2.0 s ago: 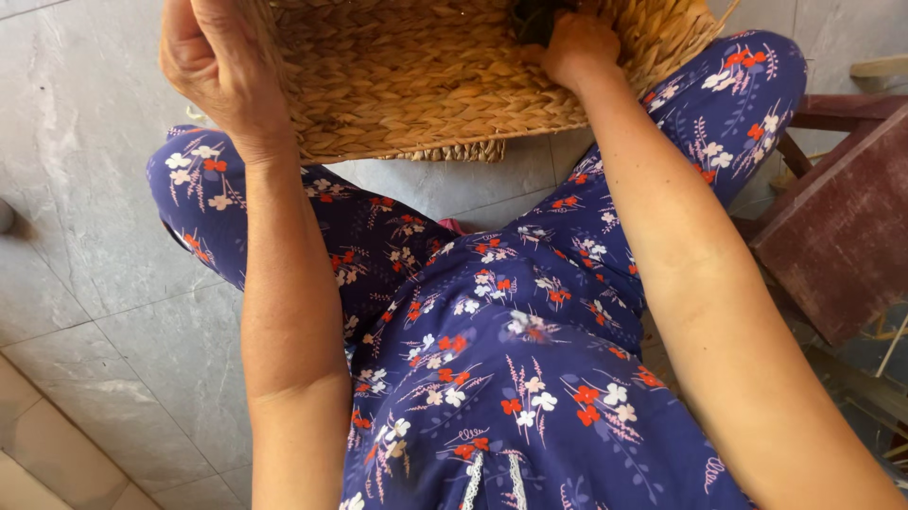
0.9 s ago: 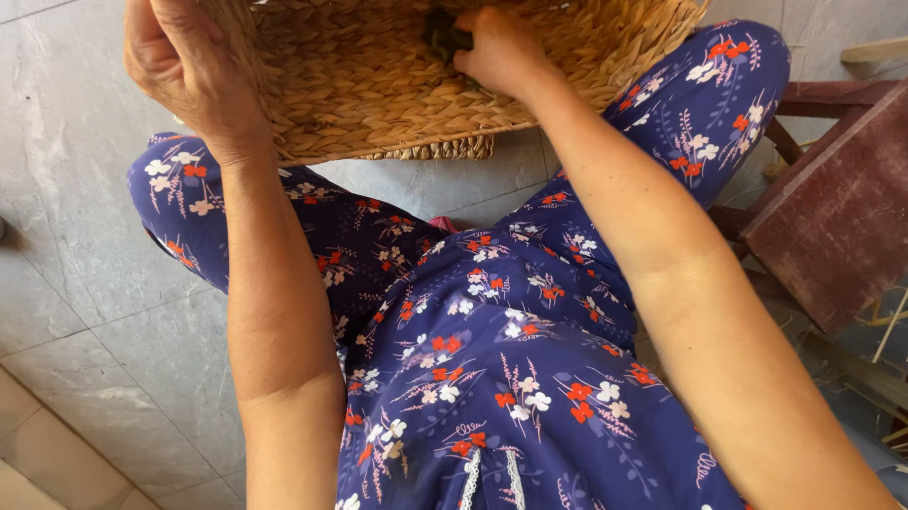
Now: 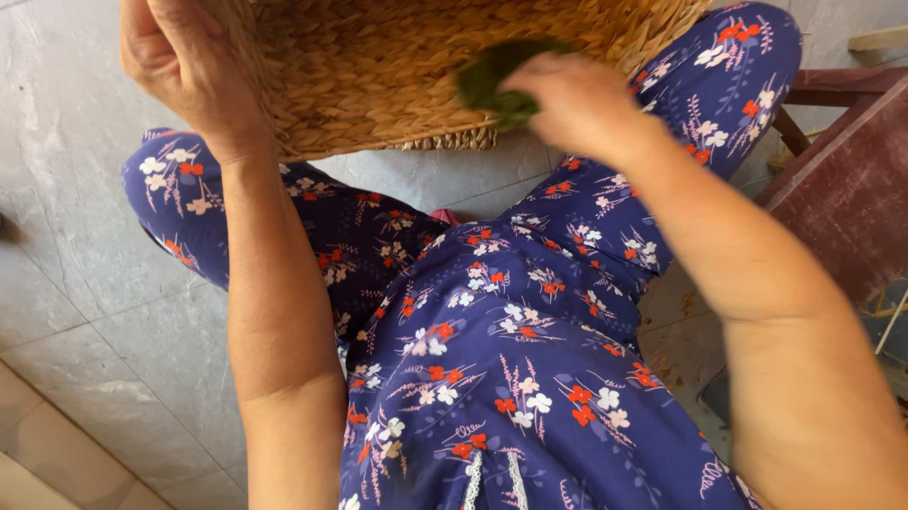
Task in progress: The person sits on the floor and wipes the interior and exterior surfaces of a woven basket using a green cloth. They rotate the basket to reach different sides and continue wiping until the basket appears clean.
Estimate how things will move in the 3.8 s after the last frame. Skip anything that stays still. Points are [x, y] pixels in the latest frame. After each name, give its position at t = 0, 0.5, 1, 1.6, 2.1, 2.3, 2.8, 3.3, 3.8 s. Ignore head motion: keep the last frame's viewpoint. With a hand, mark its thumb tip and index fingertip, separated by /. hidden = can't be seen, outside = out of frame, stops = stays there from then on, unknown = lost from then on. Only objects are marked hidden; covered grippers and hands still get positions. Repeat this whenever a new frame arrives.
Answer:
large woven basket: [447, 64] [467, 51] [472, 44] [492, 47] [485, 65] [495, 56] stops
green cloth: [499, 79] [389, 100] [562, 51] [378, 100] [480, 45] [362, 62] [489, 17] [352, 107] [473, 70]
left hand: outside/[200, 35] outside/[202, 24] outside/[216, 20] outside/[239, 31] outside/[242, 39] outside/[243, 37] outside/[246, 28] outside/[246, 30] outside/[241, 36]
right hand: [543, 119]/[508, 90] [415, 152]/[378, 119] [575, 100]/[555, 59] [438, 151]/[390, 121] [470, 100]/[463, 67] [383, 120]/[349, 91] [511, 50]/[514, 15] [401, 159]/[363, 133] [483, 127]/[474, 91]

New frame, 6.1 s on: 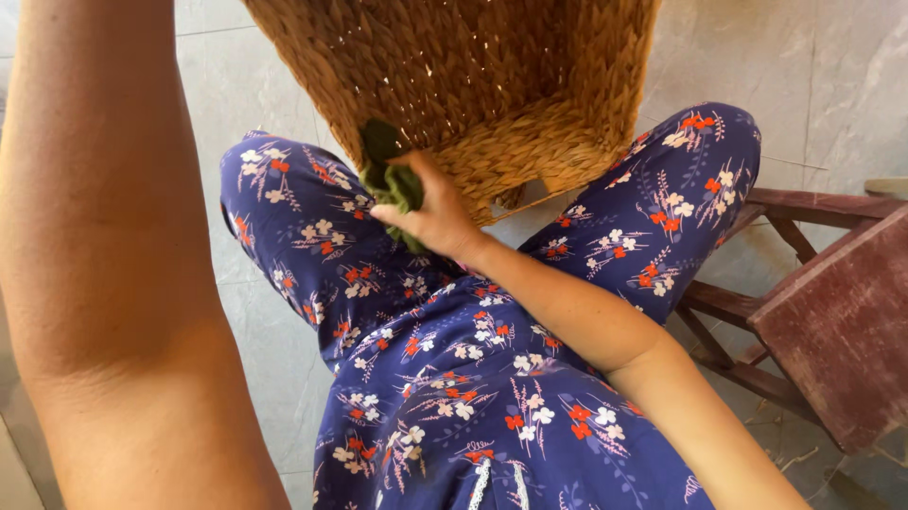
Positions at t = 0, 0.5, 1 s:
large woven basket: [468, 85] [466, 103] [464, 121]
green cloth: [390, 181] [482, 139] [481, 142]
right hand: [381, 207]/[395, 170] [491, 175]/[493, 144] [483, 180]/[484, 151]

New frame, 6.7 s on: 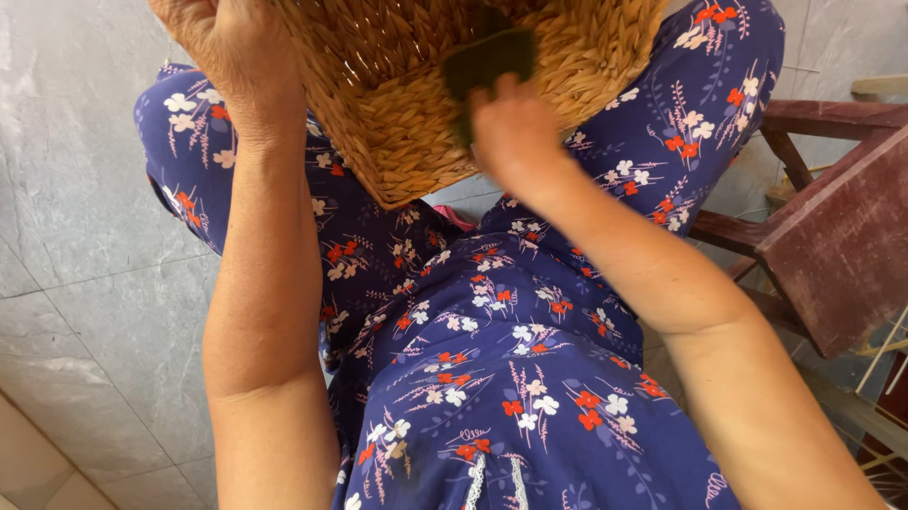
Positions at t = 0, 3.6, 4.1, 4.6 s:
large woven basket: [461, 74] hidden hidden [448, 49]
green cloth: [487, 68] [428, 128] [394, 116] [384, 79]
right hand: [495, 140]/[486, 98] [502, 146]/[471, 143] [447, 164]/[406, 140] [406, 131]/[373, 104]

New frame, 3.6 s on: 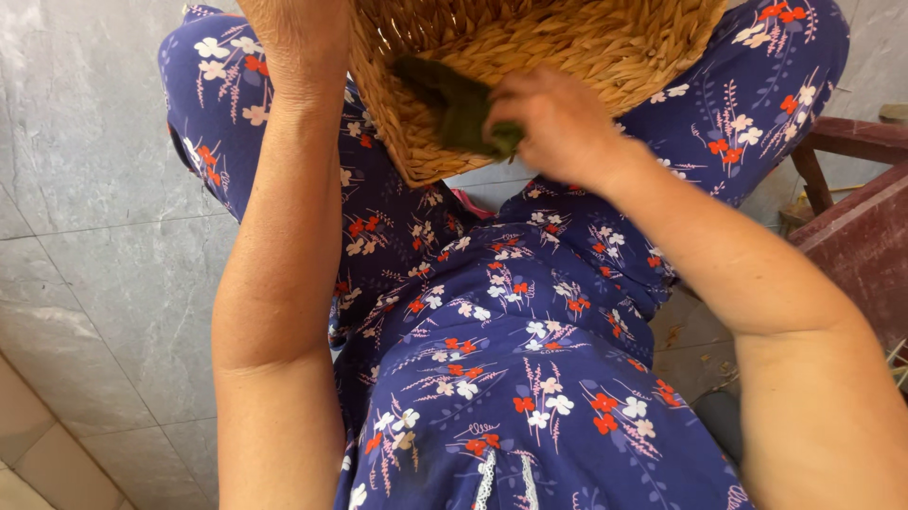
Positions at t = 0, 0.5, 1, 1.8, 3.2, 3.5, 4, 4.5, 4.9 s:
large woven basket: hidden hidden [492, 26] outside outside outside outside outside outside
green cloth: [457, 108] [424, 92] [415, 51] [413, 29] [464, 24] [438, 66] [433, 64] [429, 63] [319, 41]
right hand: [530, 134]/[499, 127] [472, 147]/[433, 118] [431, 108]/[400, 76] [454, 76]/[434, 42] [501, 36]/outside [457, 62]/[445, 36] [451, 54]/[441, 39] [453, 57]/[447, 46] [357, 97]/[323, 63]

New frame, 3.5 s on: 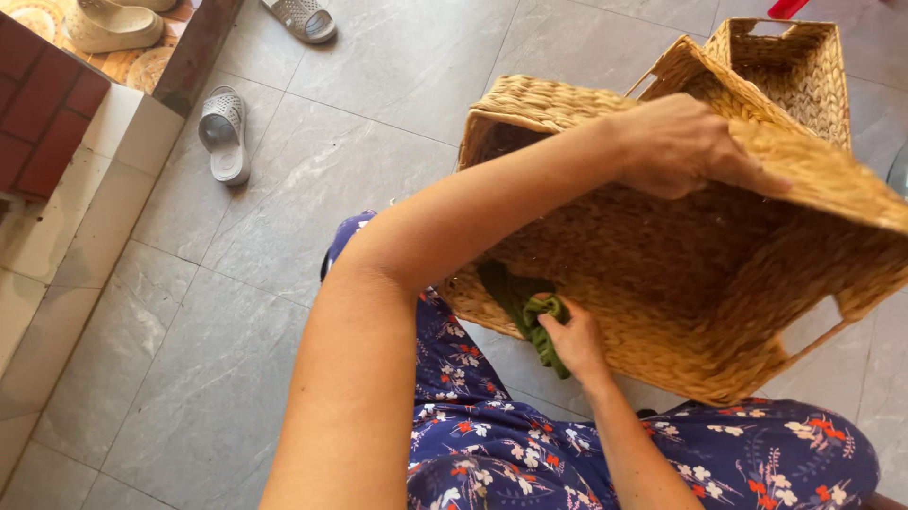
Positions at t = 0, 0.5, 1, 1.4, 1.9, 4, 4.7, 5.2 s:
large woven basket: [674, 234] [663, 234] [664, 237] [587, 275] [590, 297] hidden [593, 305] [591, 296]
green cloth: [528, 312] [525, 309] [522, 308] [461, 265] [648, 320] [658, 319] [654, 336] [492, 269]
left hand: [709, 157]/[788, 187] [689, 171]/[765, 195] [497, 145]/[481, 87] [456, 154]/[443, 122] [463, 155]/[462, 140] unknown
right hand: [542, 315]/[540, 297] [540, 309]/[536, 298] [540, 312]/[538, 304] [465, 304]/[455, 277] [660, 346]/[649, 330] [624, 348]/[627, 335] [662, 388]/[657, 352] [497, 318]/[475, 292]

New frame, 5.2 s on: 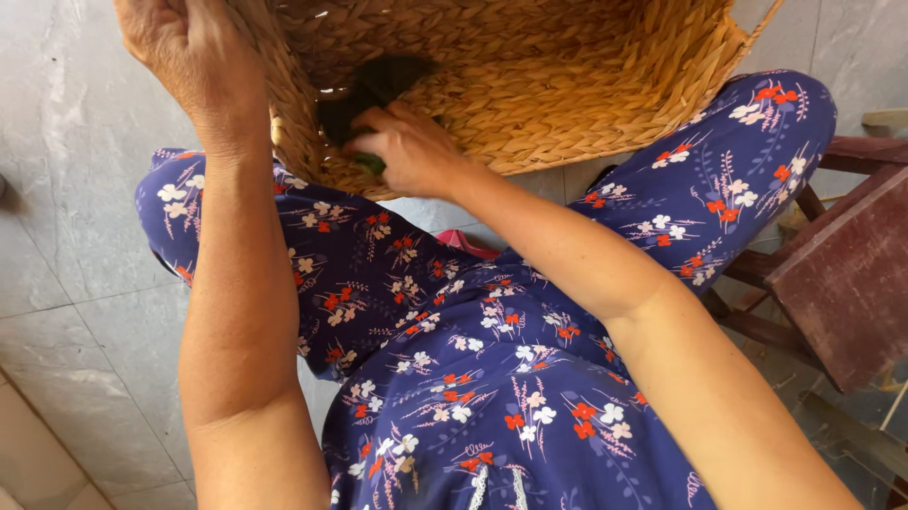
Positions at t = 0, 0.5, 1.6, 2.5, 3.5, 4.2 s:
large woven basket: [490, 74] [513, 6] outside outside outside outside
green cloth: [366, 102] [572, 43] [567, 5] [559, 34] [431, 55] [441, 60]
right hand: [406, 157]/[365, 142] [593, 71]/[595, 62] [578, 50]/[580, 46] [566, 46]/[574, 38] [458, 71]/[448, 56] [428, 105]/[416, 87]

